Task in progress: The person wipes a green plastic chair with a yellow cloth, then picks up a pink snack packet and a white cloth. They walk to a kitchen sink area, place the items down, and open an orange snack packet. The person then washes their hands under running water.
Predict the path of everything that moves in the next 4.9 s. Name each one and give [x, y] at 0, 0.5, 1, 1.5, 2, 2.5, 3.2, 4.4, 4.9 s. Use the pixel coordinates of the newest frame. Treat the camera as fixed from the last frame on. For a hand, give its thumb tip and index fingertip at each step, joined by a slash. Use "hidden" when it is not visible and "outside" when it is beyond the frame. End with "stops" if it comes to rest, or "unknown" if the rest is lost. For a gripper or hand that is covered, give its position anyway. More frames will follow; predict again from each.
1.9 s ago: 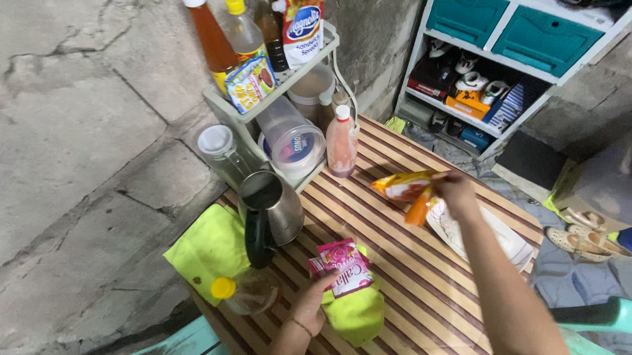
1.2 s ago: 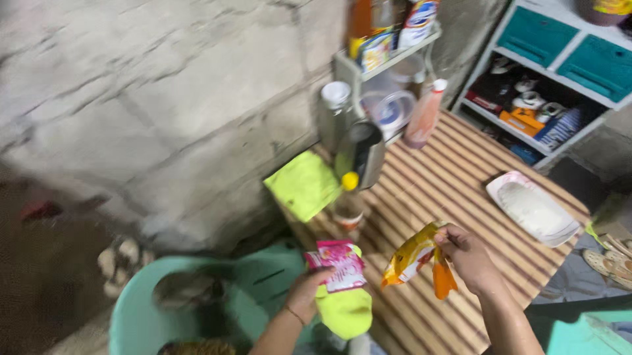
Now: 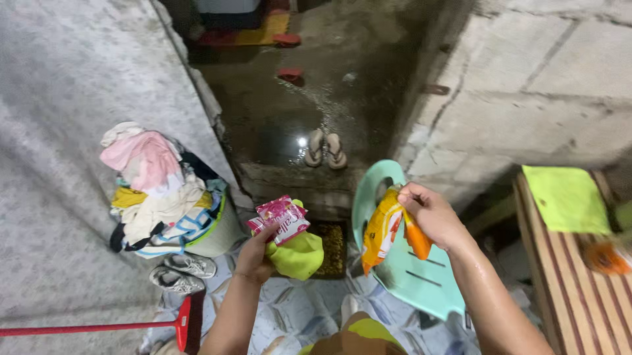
orange chicken franks packet: [390, 229] [348, 142] [325, 91] [337, 42] outside outside outside outside outside
pink Calla sachets: [280, 219] [260, 157] [248, 81] [281, 20] outside outside outside outside outside
yellow-green cloth: [296, 254] [277, 185] [258, 108] [285, 46] outside outside outside outside outside
left hand: [275, 224]/[284, 222] [255, 161]/[262, 160] [244, 84]/[253, 87] [277, 20]/[279, 21] outside outside outside outside outside
right hand: [402, 199]/[400, 206] [354, 117]/[354, 125] [335, 70]/[333, 75] [351, 19]/[350, 24] outside outside outside outside outside

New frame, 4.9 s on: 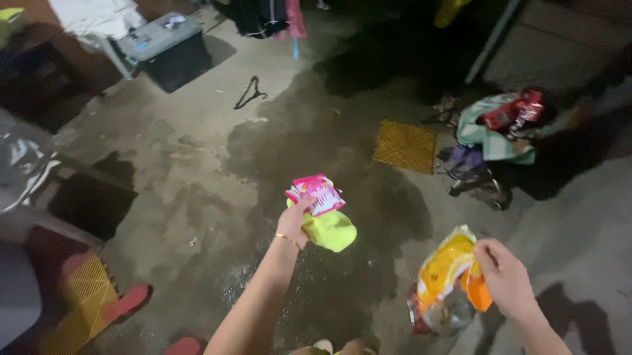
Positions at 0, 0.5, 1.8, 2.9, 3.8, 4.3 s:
orange chicken franks packet: [449, 269] [398, 217] [140, 92] [4, 18] outside outside
pink Calla sachets: [316, 194] [266, 172] [46, 115] outside outside outside
yellow-green cloth: [329, 229] [292, 201] [80, 135] outside outside outside
left hand: [312, 199]/[313, 199] [266, 175]/[268, 175] [45, 116]/[52, 117] outside outside outside
right hand: [478, 253]/[476, 251] [405, 196]/[406, 197] [136, 67]/[137, 70] outside outside outside

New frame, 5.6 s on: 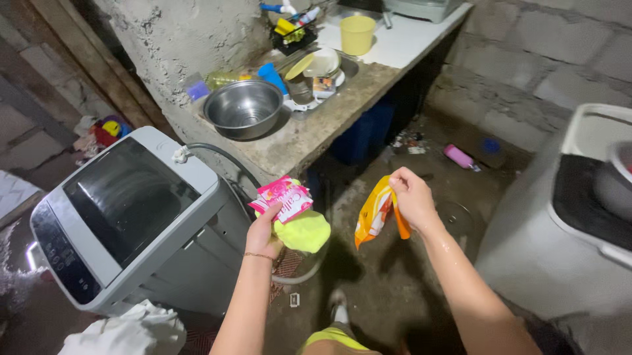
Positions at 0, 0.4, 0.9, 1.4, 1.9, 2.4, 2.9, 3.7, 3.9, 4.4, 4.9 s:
orange chicken franks packet: [378, 211] [350, 134] [321, 118] [303, 136] [311, 104] [309, 96] [319, 94] [322, 89] [320, 94] [316, 109] [317, 106]
pink Calla sachets: [282, 198] [271, 145] [277, 136] [277, 136] hidden hidden hidden hidden hidden hidden hidden
yellow-green cloth: [302, 231] [290, 175] [261, 188] [256, 171] [274, 158] stops
left hand: [279, 203]/[285, 198] [268, 147]/[274, 150] [249, 155]/[256, 157] [250, 137]/[226, 148] [285, 125]/[275, 127] [287, 101]/[284, 99] [305, 103]/[300, 101] stops
right hand: [392, 180]/[391, 184] [353, 112]/[354, 116] [304, 101]/[303, 103] [284, 126]/[281, 128] [297, 99]/[291, 97] [304, 95]/[300, 93] [327, 90]/[326, 90] [327, 68]/[317, 68] [318, 90]/[312, 95] [305, 117]/[307, 124] [303, 114]/[303, 121]

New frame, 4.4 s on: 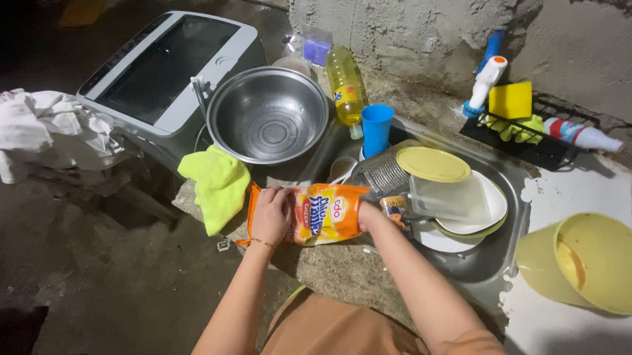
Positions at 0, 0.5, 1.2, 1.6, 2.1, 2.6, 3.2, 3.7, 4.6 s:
sausage: hidden hidden hidden [381, 205] [340, 184] [279, 204] [282, 190] [251, 194] [254, 197]
left hand: [290, 201]/[291, 191] [290, 200]/[290, 190] [290, 198]/[291, 189] [292, 195]/[294, 186] [343, 192]/[346, 185] [281, 197]/[285, 196] [289, 203]/[276, 192] [259, 202]/[244, 199] [277, 201]/[269, 204]
right hand: [334, 198]/[327, 205] [320, 195]/[311, 198] [319, 200]/[309, 195] [392, 202]/[388, 197] [367, 190]/[362, 184] [368, 214]/[363, 211] [336, 215]/[327, 211] unknown

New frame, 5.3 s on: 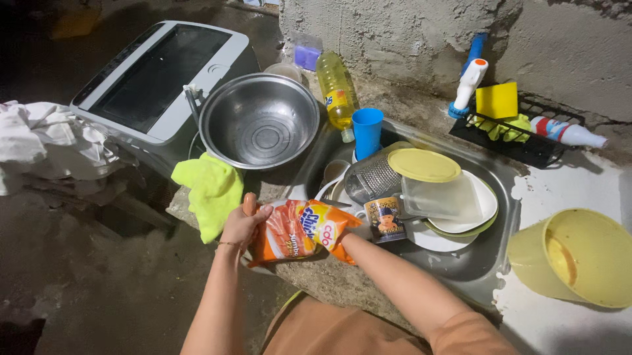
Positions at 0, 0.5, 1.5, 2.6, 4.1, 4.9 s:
orange chicken franks packet: [301, 232] [301, 235] [327, 228] [278, 227] [259, 232] [261, 231]
sausage: [250, 205] [254, 205] [265, 210] [194, 222] [311, 205] [313, 204]
left hand: [271, 208]/[265, 213] [274, 208]/[271, 208] [274, 221]/[272, 213] [205, 227]/[193, 221] [313, 213]/[303, 199] [318, 199]/[320, 199]

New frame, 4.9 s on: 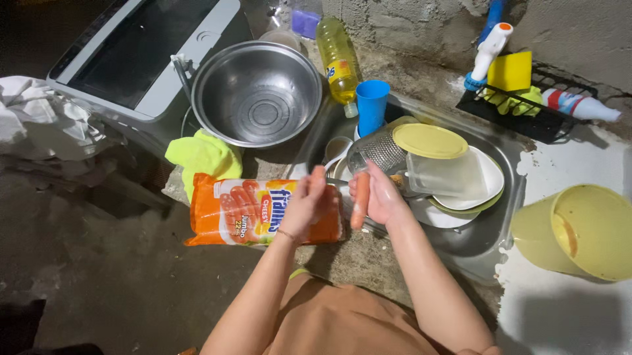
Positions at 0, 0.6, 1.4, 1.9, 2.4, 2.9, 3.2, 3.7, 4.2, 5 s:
sausage: [317, 183] [293, 187] [307, 191] [307, 189] [293, 184] [315, 188] [318, 189] [324, 188] [307, 183] [276, 180]
sausage: [360, 200] [307, 188] [317, 189] [317, 187] [307, 185] hidden hidden hidden [316, 188] [290, 184]
left hand: [322, 177]/[324, 177] [307, 184]/[309, 176] [326, 194]/[313, 182] [325, 192]/[312, 183] [313, 188]/[311, 179] [331, 212]/[309, 194] [334, 215]/[309, 197] [333, 210]/[314, 193] [325, 204]/[308, 192] [300, 198]/[292, 181]
right hand: [369, 159]/[356, 176] [339, 191]/[334, 197] [338, 200]/[332, 197] [336, 196]/[332, 194] [337, 199]/[332, 197] [339, 189]/[333, 193] [333, 178]/[330, 183] [336, 184]/[333, 186] [342, 194]/[339, 198] [326, 204]/[328, 200]

